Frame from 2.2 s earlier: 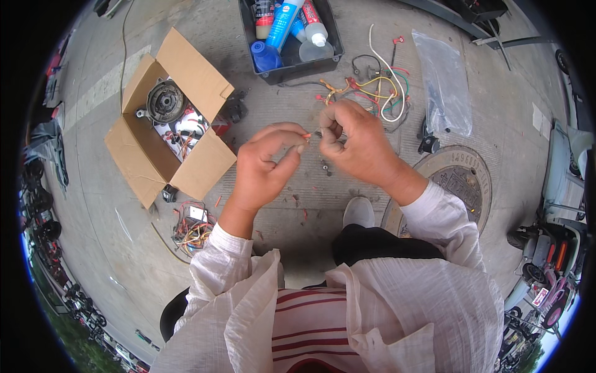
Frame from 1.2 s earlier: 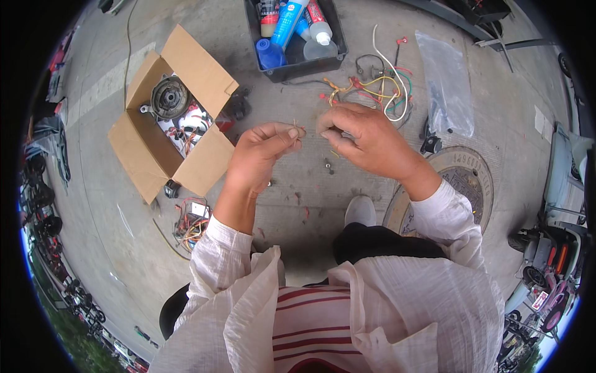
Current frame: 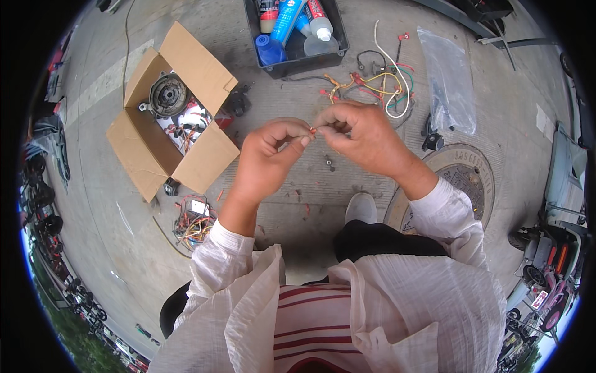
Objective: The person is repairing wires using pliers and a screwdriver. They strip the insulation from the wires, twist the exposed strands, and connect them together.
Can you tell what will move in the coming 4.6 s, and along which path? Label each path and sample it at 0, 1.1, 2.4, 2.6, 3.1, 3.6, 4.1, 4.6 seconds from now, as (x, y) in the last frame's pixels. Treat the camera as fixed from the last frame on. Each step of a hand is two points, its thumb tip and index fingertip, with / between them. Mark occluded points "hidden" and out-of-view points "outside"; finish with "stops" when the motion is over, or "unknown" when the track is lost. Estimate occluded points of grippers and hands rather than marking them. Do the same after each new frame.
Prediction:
short red wire with exposed copper strands: (312, 131) (314, 133) (307, 143) (307, 143) (307, 139) (297, 135) (291, 134) (310, 144)
left hand: (307, 142)/(308, 137) (303, 140)/(306, 141) (302, 149)/(306, 150) (301, 147)/(306, 149) (302, 145)/(308, 146) (291, 138)/(299, 139) (285, 130)/(292, 131) (304, 145)/(311, 146)
right hand: (325, 132)/(322, 125) (326, 137)/(326, 127) (327, 155)/(326, 145) (325, 154)/(324, 144) (326, 148)/(324, 139) (324, 138)/(326, 123) (328, 130)/(331, 126) (323, 145)/(322, 137)

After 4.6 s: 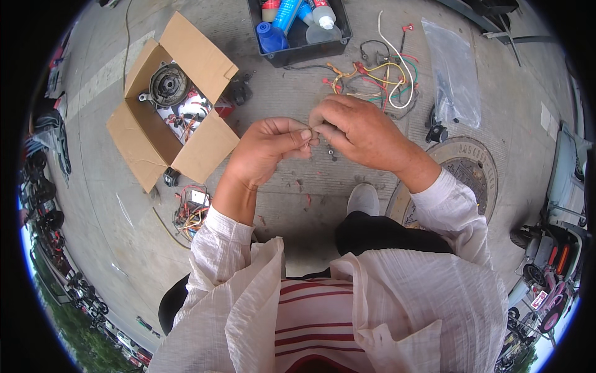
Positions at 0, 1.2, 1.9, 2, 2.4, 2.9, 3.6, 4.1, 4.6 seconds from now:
short red wire with exposed copper strands: (311, 131) (313, 125) (313, 119) (313, 118) (314, 121) (312, 127) stops

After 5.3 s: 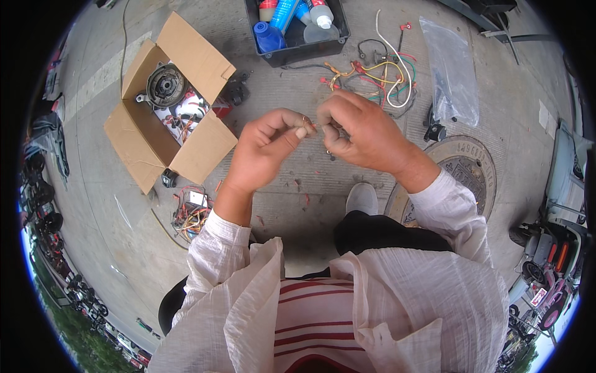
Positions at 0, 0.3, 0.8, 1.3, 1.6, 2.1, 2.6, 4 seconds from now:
short red wire with exposed copper strands: (308, 123) (307, 122) (309, 126) (311, 129) (277, 113) (311, 142) (304, 129) (309, 135)
left hand: (304, 132)/(308, 129) (302, 131)/(305, 130) (304, 135)/(306, 134) (306, 137)/(308, 136) (272, 112)/(278, 115) (306, 141)/(309, 143) (298, 131)/(301, 133) (301, 134)/(309, 135)
right hand: (328, 130)/(327, 119) (326, 132)/(326, 121) (329, 132)/(329, 123) (331, 134)/(331, 124) (340, 131)/(341, 119) (326, 139)/(326, 130) (328, 128)/(324, 117) (325, 127)/(322, 123)

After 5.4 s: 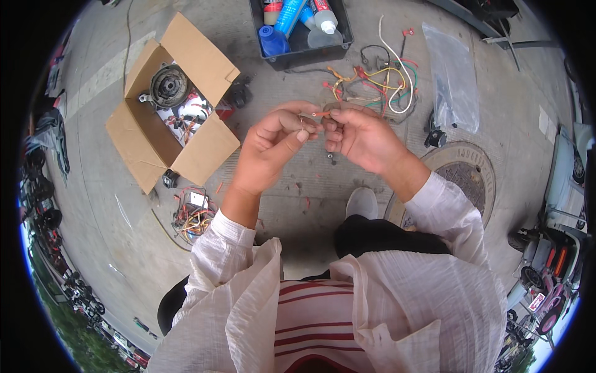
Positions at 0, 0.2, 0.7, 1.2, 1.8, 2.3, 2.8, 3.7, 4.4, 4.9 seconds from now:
short red wire with exposed copper strands: (321, 115) (316, 124) (314, 121) (311, 121) (312, 123) (316, 128) (316, 140) (315, 145) (312, 134) (313, 134)
left hand: (302, 133)/(305, 131) (316, 140)/(318, 139) (309, 134)/(312, 130) (306, 133)/(310, 131) (308, 133)/(310, 131) (306, 142)/(307, 136) (305, 150)/(307, 147) (304, 153)/(308, 150) (302, 146)/(303, 143) (300, 147)/(305, 141)
right hand: (337, 110)/(331, 116) (329, 118)/(322, 125) (317, 133)/(314, 135) (326, 124)/(324, 113) (329, 127)/(332, 118) (330, 130)/(332, 123) (331, 140)/(335, 133) (328, 147)/(330, 139) (325, 138)/(323, 133) (323, 134)/(322, 133)

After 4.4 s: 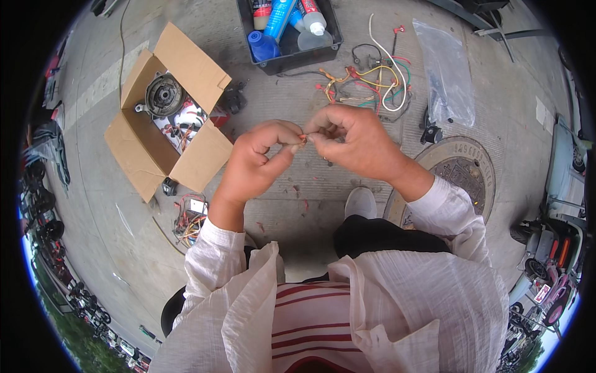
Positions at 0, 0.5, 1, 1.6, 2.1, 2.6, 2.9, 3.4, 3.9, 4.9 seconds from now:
short red wire with exposed copper strands: (304, 137) (305, 136) (309, 135) (305, 136) (306, 149) (306, 151) (305, 148) (306, 148) (305, 144) (305, 152)
left hand: (294, 149)/(295, 146) (292, 150)/(297, 144) (299, 149)/(301, 143) (299, 145)/(300, 143) (297, 157)/(299, 157) (299, 158)/(300, 160) (299, 155)/(299, 158) stops
right hand: (317, 141)/(315, 135) (315, 136)/(314, 135) (317, 139)/(315, 138) (320, 137)/(319, 129) (322, 152)/(324, 147) (319, 154)/(320, 148) (318, 151)/(320, 146) (322, 150)/(321, 144) (325, 148)/(322, 139) (321, 158)/(320, 150)

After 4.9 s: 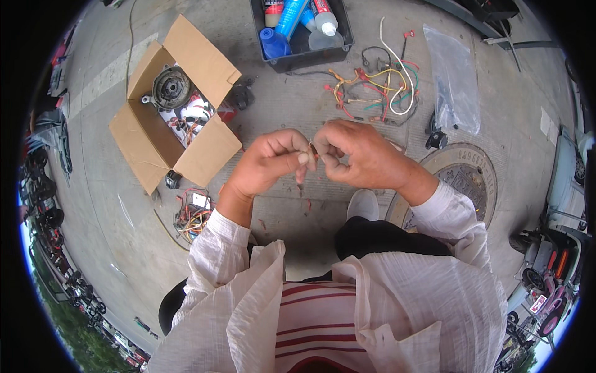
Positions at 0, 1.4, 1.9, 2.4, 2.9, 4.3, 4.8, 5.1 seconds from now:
short red wire with exposed copper strands: (313, 151) (317, 142) (319, 141) (315, 135) (318, 138) (308, 135) (296, 136) (309, 147)
right hand: (329, 158)/(328, 149) (331, 148)/(335, 143) (333, 145)/(340, 141) (330, 137)/(329, 129) (337, 131)/(338, 123) (328, 141)/(324, 131) (343, 124)/(348, 117) (331, 141)/(331, 134)

